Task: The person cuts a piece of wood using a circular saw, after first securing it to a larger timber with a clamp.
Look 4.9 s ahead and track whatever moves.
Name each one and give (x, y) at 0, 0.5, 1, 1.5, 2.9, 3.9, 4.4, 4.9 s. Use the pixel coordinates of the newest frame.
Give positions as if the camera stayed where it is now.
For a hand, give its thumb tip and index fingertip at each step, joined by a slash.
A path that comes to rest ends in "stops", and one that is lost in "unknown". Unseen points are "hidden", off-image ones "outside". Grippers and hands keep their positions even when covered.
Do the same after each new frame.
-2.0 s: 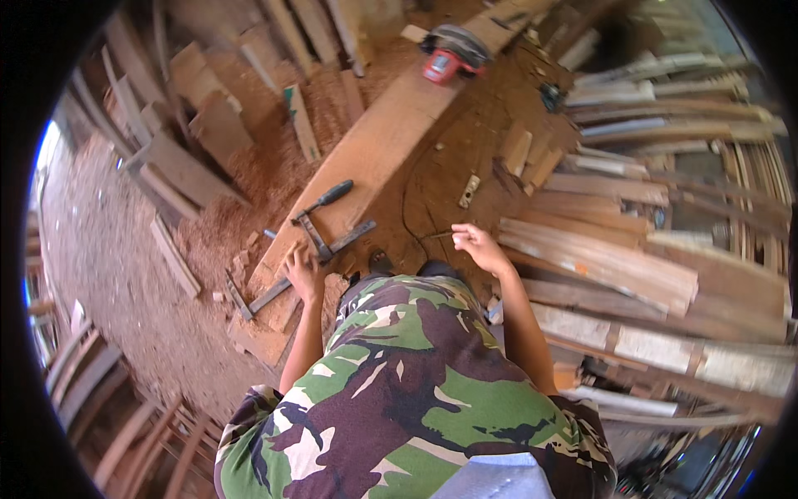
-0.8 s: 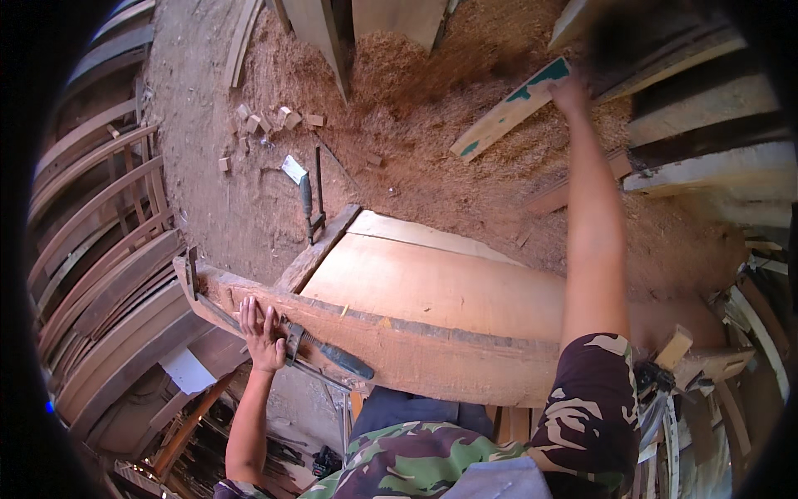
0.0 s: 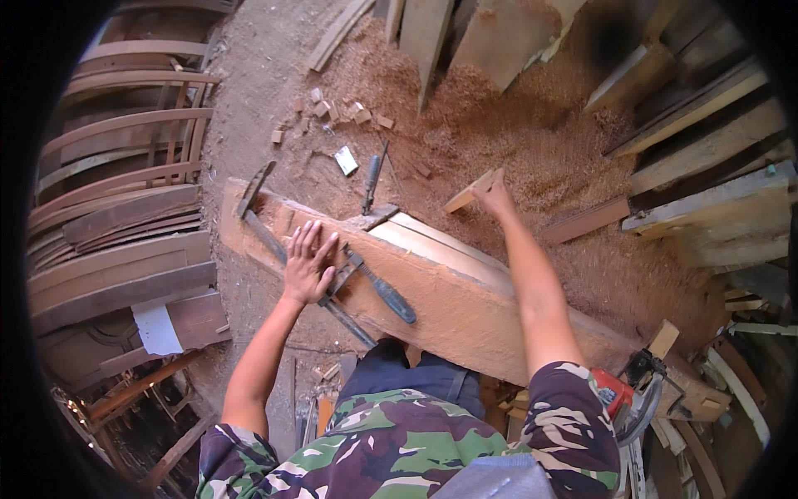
metal F-clamp with blue handle: (327, 284) (322, 284) (320, 261) (294, 272) (280, 268) (300, 256) (293, 256) (292, 257)
wood piece with green paint: (471, 192) (491, 245) (420, 384) (415, 368) (255, 400) (287, 320) (293, 313) (295, 313)
left hand: (335, 266)/(334, 234) (331, 259)/(303, 243) (358, 289)/(368, 293) (300, 302)/(305, 294) (277, 294)/(283, 294) (289, 291)/(301, 297) (286, 288)/(300, 308) (284, 287)/(300, 308)
right hand: (470, 194)/(502, 168) (524, 298)/(565, 273) (437, 444)/(460, 430) (416, 422)/(431, 413) (255, 431)/(263, 429) (286, 342)/(290, 321) (294, 339)/(295, 316) (292, 336)/(293, 316)

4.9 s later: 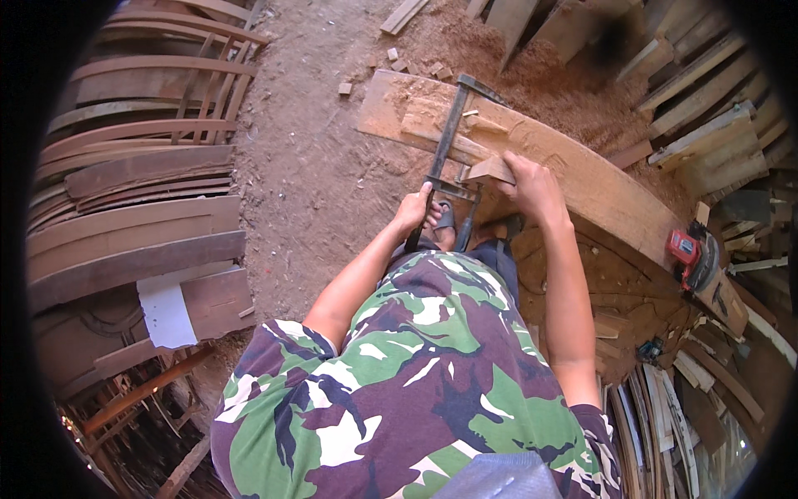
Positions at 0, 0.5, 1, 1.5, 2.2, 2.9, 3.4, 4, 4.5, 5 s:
left hand: (427, 182)/(436, 209) (423, 180)/(423, 188) (429, 179)/(426, 189) (431, 175)/(431, 199) (435, 175)/(432, 196) (433, 178)/(430, 199) (432, 177)/(428, 201) (431, 178)/(429, 204) stops
right hand: (500, 184)/(506, 160) (498, 179)/(504, 158) (503, 181)/(513, 163) (504, 181)/(512, 162) (501, 180)/(512, 160) (502, 211)/(519, 201) (450, 233)/(464, 229) (450, 238)/(451, 237) (447, 226)/(448, 234) (442, 225)/(446, 229)

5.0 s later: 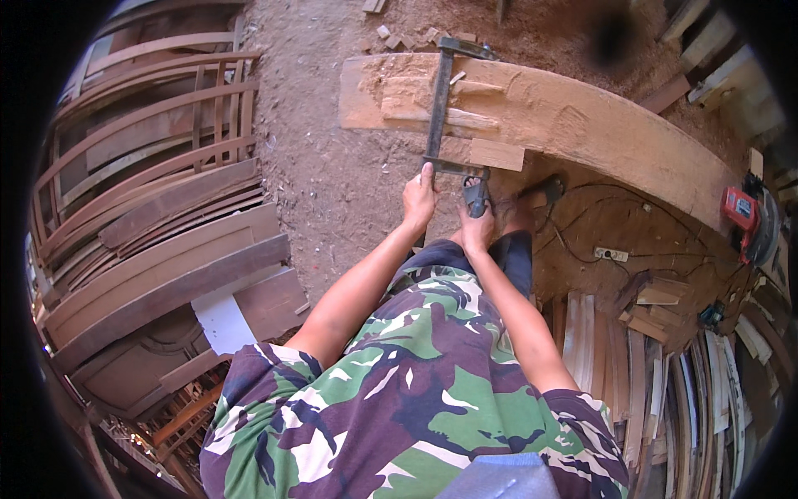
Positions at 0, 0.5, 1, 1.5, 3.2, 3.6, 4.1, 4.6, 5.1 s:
metal F-clamp with blue handle: (436, 127) (435, 127) (439, 133) (439, 137) (465, 153) (466, 157) (443, 155) (438, 153) (439, 149)
left hand: (427, 164)/(436, 193) (426, 164)/(436, 190) (475, 217)/(464, 197) (497, 199)/(489, 208) (495, 211)/(492, 207) (511, 218)/(515, 212) (487, 210)/(483, 214) (484, 203)/(476, 209) (494, 203)/(488, 206)
right hand: (460, 207)/(466, 211) (454, 210)/(455, 218) (556, 207)/(555, 202) (626, 187)/(626, 182) (427, 105)/(390, 89) (425, 104)/(389, 90) (423, 80)/(417, 71) (531, 109)/(493, 85) (493, 106)/(464, 90)

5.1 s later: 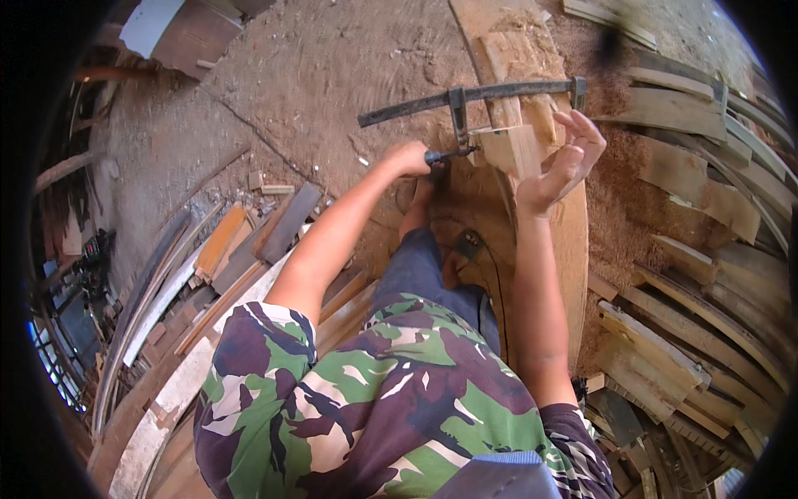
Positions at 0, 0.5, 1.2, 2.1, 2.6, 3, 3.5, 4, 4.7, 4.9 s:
metal F-clamp with blue handle: (458, 97) (458, 106) (456, 120) (446, 115) (450, 82) (480, 89) stops
red and grey circular saw: (553, 389) (553, 389) (553, 389) (553, 389) (553, 389) (553, 389) (553, 389) (553, 389) (563, 384) (575, 378)
left hand: (433, 171)/(425, 166) (430, 180)/(425, 178) (433, 183)/(442, 195) (428, 172)/(427, 169) (417, 143)/(416, 135) (440, 131)/(443, 105) (415, 113)/(425, 84) (470, 119)/(490, 75) (512, 152)/(489, 77) (476, 167)/(454, 106)
right hand: (577, 151)/(572, 118) (508, 54)/(534, 32) (510, 63)/(533, 34) (509, 58)/(534, 32) (536, 324)/(554, 310) (548, 322)/(562, 308) (507, 230)/(519, 205) (558, 359)/(575, 361) (564, 392)/(568, 397) (561, 393)/(567, 389)

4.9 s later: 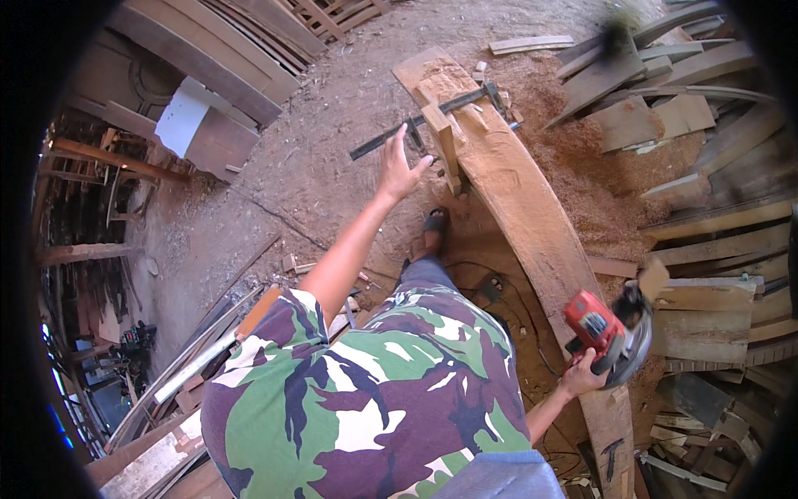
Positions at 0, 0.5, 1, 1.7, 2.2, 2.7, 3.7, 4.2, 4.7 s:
red and grey circular saw: (608, 332) (462, 212) (440, 179) (439, 177) (438, 174) (441, 164) (438, 155) (432, 152) (425, 147)
left hand: (432, 159)/(402, 123) (414, 175)/(401, 144) (412, 168)/(406, 148) (402, 165)/(396, 144) (397, 161)/(391, 138) (391, 147)/(386, 132) (385, 140)/(382, 125) (382, 133)/(379, 121) (380, 127)/(374, 117)
right hand: (596, 345)/(602, 341) (471, 253)/(475, 232) (436, 210)/(446, 187) (423, 209)/(435, 195) (421, 208)/(431, 185) (418, 204)/(421, 177) (414, 187)/(419, 173) (403, 192)/(412, 165) (397, 184)/(404, 158)

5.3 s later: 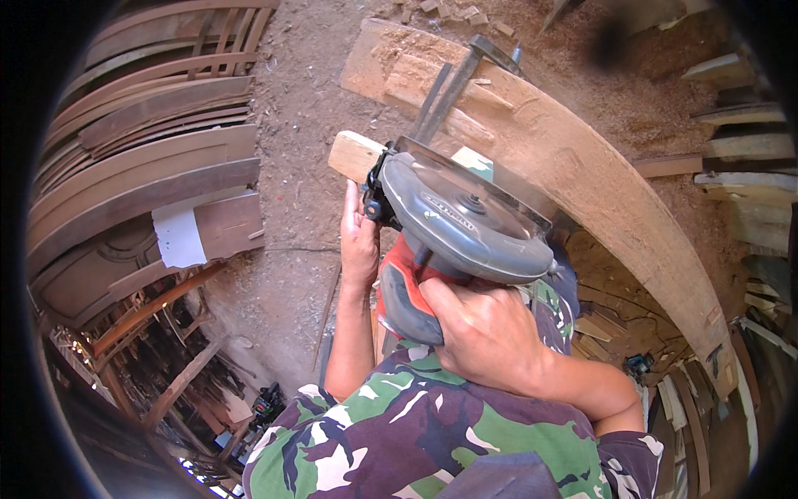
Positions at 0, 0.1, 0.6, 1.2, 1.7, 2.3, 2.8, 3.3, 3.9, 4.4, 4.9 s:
red and grey circular saw: (449, 231) (442, 228) (383, 207) (340, 284) (308, 346) (180, 186) (206, 71) (304, 34) (365, 86) (396, 102) (405, 124)
left hand: (375, 204)/(356, 176) (372, 203)/(354, 174) (335, 174)/(333, 148) (315, 237)/(314, 200) (294, 250)/(281, 207) (198, 137)/(205, 116) (235, 24)/outside outside (486, 99)/(511, 137) (505, 113)/(535, 147) (525, 117)/(551, 156)
right hand: (447, 324)/(440, 301) (442, 322)/(431, 298) (382, 271)/(372, 244) (344, 342)/(339, 322) (314, 376)/(307, 369) (177, 235)/(179, 216) (179, 119)/(188, 95) (241, 50)/(268, 43) (337, 39)/(349, 76) (365, 47)/(366, 78) (363, 48)/(371, 83)

